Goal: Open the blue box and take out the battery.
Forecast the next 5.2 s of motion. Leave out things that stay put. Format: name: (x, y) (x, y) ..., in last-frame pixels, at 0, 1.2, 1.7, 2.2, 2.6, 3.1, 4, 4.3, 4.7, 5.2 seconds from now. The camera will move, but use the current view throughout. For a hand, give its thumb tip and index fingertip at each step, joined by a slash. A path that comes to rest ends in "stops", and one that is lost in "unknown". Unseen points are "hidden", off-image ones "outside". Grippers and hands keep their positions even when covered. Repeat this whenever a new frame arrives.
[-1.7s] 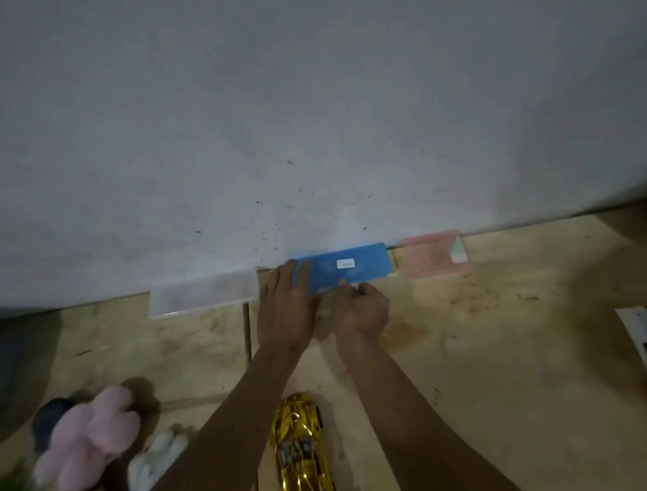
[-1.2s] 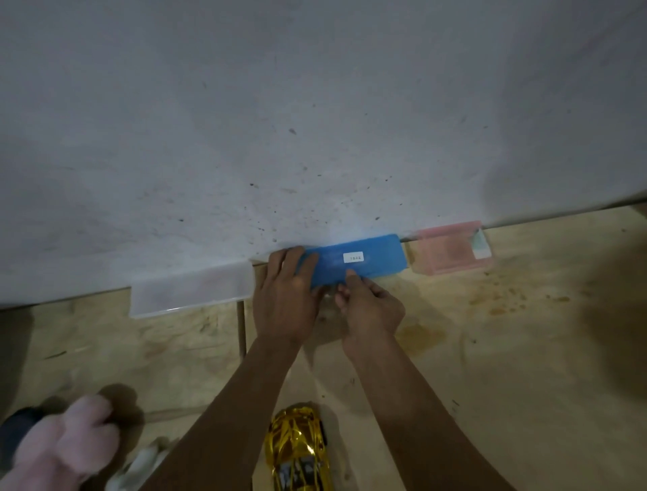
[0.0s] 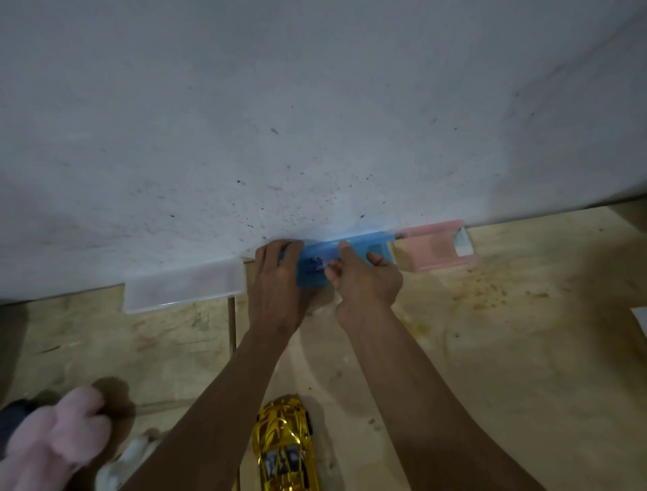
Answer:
blue plastic box: (335, 259) (336, 263) (334, 261) (335, 263) (335, 262) (334, 261) (332, 263) (334, 274) (333, 264) (334, 262)
bunch of three blue batteries: (316, 264) hidden hidden (350, 322) (341, 338) (339, 336) (357, 322) stops
left hand: (313, 293)/(298, 247) (312, 306)/(289, 268) (315, 312)/(291, 269) (313, 313)/(287, 268) (315, 313)/(288, 267) (316, 309)/(289, 266) (311, 303)/(275, 246) (305, 303)/(284, 261) (300, 289)/(292, 271) (300, 280)/(295, 266)
right hand: (338, 246)/(359, 253) (316, 285)/(328, 286) (313, 268)/(335, 280) (336, 308)/(351, 322) (329, 317)/(339, 317) (322, 334)/(333, 318) (369, 266)/(371, 219) (366, 279)/(370, 250) (367, 278)/(363, 262) (371, 277)/(364, 270)

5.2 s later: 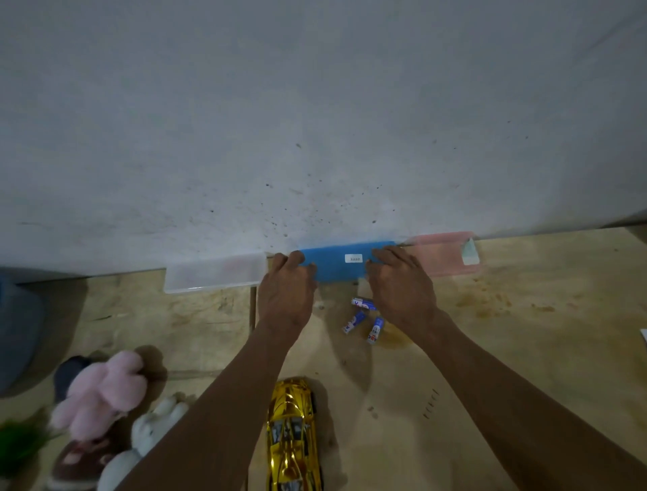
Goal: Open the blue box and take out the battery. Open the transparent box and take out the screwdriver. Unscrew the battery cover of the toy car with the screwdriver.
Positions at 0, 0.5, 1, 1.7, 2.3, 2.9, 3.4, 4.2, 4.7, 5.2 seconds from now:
transparent plastic box: (215, 272) (215, 272) (214, 272) (214, 271) (200, 274) (204, 278) (213, 277) (212, 279) stops
red and clear screwdriver: hidden hidden hidden hidden (165, 277) (165, 277) (173, 294) (171, 257) (244, 306) (415, 409)
left hand: (314, 275)/(311, 263) (214, 305)/(210, 275) (184, 300)/(182, 275) (189, 297)/(184, 272) (193, 297)/(165, 263) (190, 301)/(168, 261) (191, 306)/(171, 255) (191, 308)/(173, 254) (196, 314)/(174, 270) (332, 455)/(295, 399)
right hand: (379, 278)/(374, 271) (273, 296)/(269, 281) (213, 281)/(230, 279) (204, 274)/(219, 282) (208, 279)/(211, 269) (215, 297)/(218, 256) (214, 292)/(209, 283) (212, 263)/(218, 257) (278, 287)/(318, 252) (402, 366)/(442, 324)

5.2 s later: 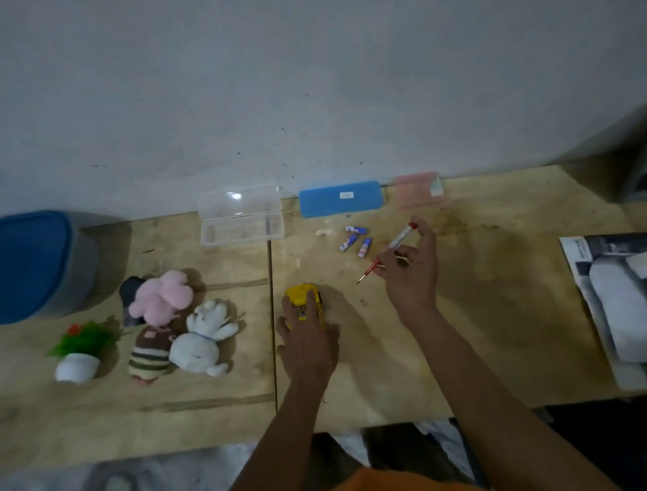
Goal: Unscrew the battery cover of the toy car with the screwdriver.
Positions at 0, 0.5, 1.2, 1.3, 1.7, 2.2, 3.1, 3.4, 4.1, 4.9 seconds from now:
red and clear screwdriver: (387, 252) (415, 261) (330, 283) (308, 294) (234, 326) (235, 268) (301, 224) (265, 235) (238, 227) (237, 216)
gold toy car with black underside: (304, 316) (312, 325) (277, 351) (272, 365) (259, 362) (251, 326) (274, 308) (274, 310) (275, 313) (272, 319)
black battery cover: hidden hidden (231, 404) (207, 428) outside outside hidden hidden hidden hidden
left hand: (337, 323)/(309, 289) (327, 319)/(289, 282) (274, 348)/(253, 286) (282, 367)/(256, 297) (292, 401)/(260, 291) (297, 368)/(251, 238) (322, 354)/(271, 211) (321, 356)/(270, 214) (322, 357)/(271, 213) (324, 369)/(272, 219)
right hand: (382, 249)/(409, 220) (401, 254)/(429, 218) (341, 255)/(377, 199) (328, 258)/(366, 198) (289, 273)/(330, 191) (293, 217)/(376, 105) (331, 178)/(440, 49) (297, 182)/(378, 17) (277, 180)/outside (284, 178)/outside

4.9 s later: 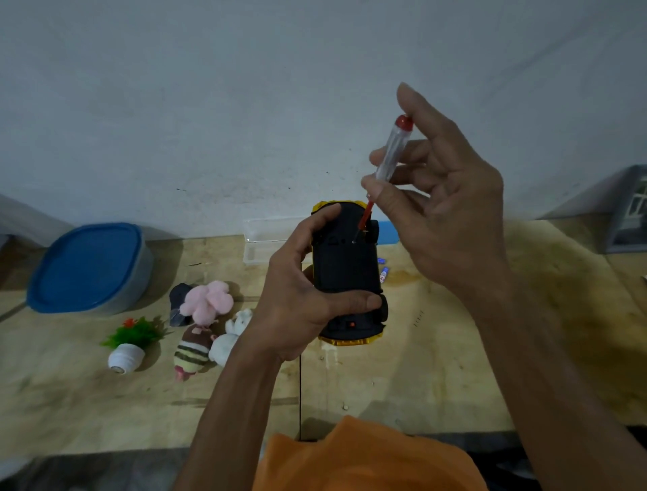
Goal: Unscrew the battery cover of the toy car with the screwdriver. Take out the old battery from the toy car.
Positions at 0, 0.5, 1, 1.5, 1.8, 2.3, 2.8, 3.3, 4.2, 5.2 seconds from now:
red and clear screwdriver: (381, 179) (384, 229) (373, 235) (362, 240) (339, 262) (400, 275) (396, 296) (406, 297) hidden (393, 289)
gold toy car with black underside: (348, 272) (343, 274) (346, 280) (328, 286) (306, 305) (317, 301) (346, 303) (342, 300) (336, 276) (320, 270)
black battery cover: (348, 268) (343, 270) (347, 276) (327, 280) (304, 297) (374, 297) (378, 318) stops
blue AA battery: hidden hidden hidden hidden hidden (315, 290) (343, 294) (339, 290) (334, 266) (318, 254)
blue AA battery: hidden hidden hidden hidden hidden (316, 298) (345, 301) (341, 297) (335, 274) (318, 269)
blue AA battery: hidden hidden hidden hidden hidden (317, 306) (346, 308) (342, 304) (336, 283) (320, 278)
left hand: (378, 309)/(348, 214) (374, 310)/(337, 206) (373, 313)/(344, 215) (350, 318)/(323, 229) (328, 334)/(305, 253) (336, 321)/(312, 263) (365, 320)/(334, 270) (359, 316)/(332, 266) (354, 298)/(329, 239) (340, 296)/(317, 229)
right hand: (373, 181)/(407, 95) (360, 230)/(349, 221) (352, 240)/(338, 244) (336, 254)/(334, 244) (318, 275)/(319, 264) (386, 289)/(387, 281) (386, 309)/(384, 306) (397, 296)/(395, 296) (372, 255)/(367, 251) (320, 250)/(328, 250)

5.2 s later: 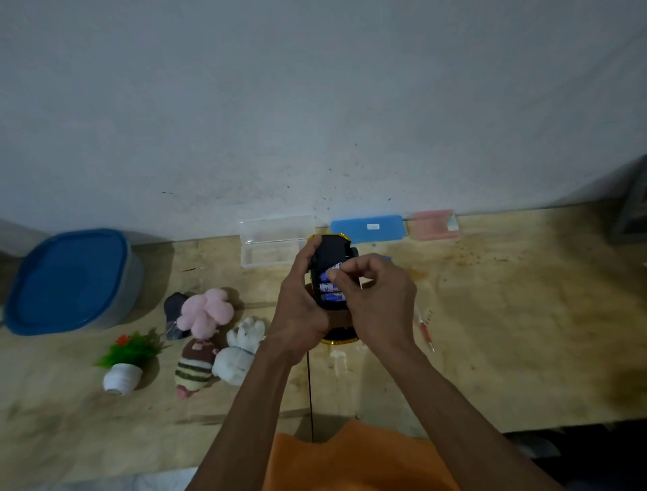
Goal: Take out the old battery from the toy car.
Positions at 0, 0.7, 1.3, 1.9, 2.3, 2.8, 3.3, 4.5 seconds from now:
gold toy car with black underside: (334, 289) (339, 292) (339, 297) (333, 295) (335, 297) (336, 297) (319, 284) (315, 288)
blue AA battery: (334, 298) (340, 297) (342, 301) (334, 297) (335, 299) (336, 300) (321, 290) (319, 292)
left hand: (357, 318)/(327, 241) (358, 329)/(331, 245) (358, 333)/(338, 250) (347, 330)/(333, 246) (349, 333)/(335, 249) (352, 331)/(331, 247) (341, 322)/(306, 239) (342, 318)/(303, 247)
right hand: (334, 269)/(342, 268) (356, 250)/(344, 247) (339, 274)/(325, 286) (340, 284)/(318, 287) (337, 283)/(320, 287) (323, 272)/(325, 268) (344, 272)/(335, 285) (323, 278)/(329, 274)

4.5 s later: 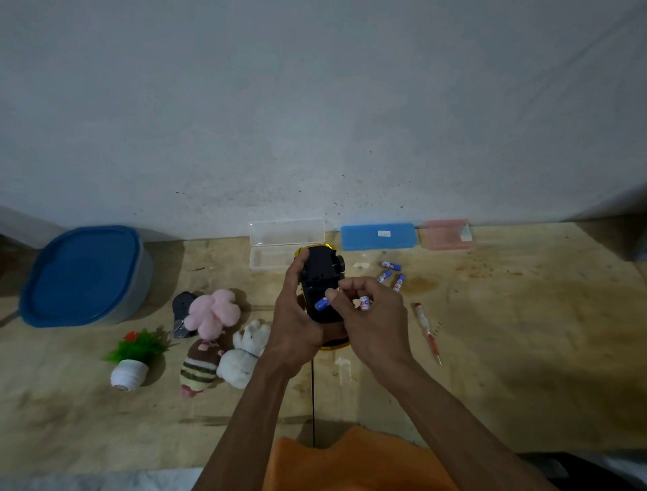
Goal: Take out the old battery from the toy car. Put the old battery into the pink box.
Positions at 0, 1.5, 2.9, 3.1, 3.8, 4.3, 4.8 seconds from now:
gold toy car with black underside: (323, 296) (356, 332) (342, 328) stops
pink plastic box: (447, 234) (447, 234) (458, 231) (452, 232) (453, 230) (462, 228) (465, 229)
left hand: (350, 329)/(312, 255) (382, 363)/(351, 303) (448, 254)/(432, 230) (446, 242)/(430, 229) (442, 239)/(429, 228) (455, 245)/(436, 227) (462, 243)/(442, 227)
right hand: (332, 288)/(338, 284) (428, 298)/(427, 320) (459, 242)/(457, 250) (457, 239)/(454, 251) (459, 243)/(459, 248) (469, 217)/(472, 226) (464, 228)/(466, 233)

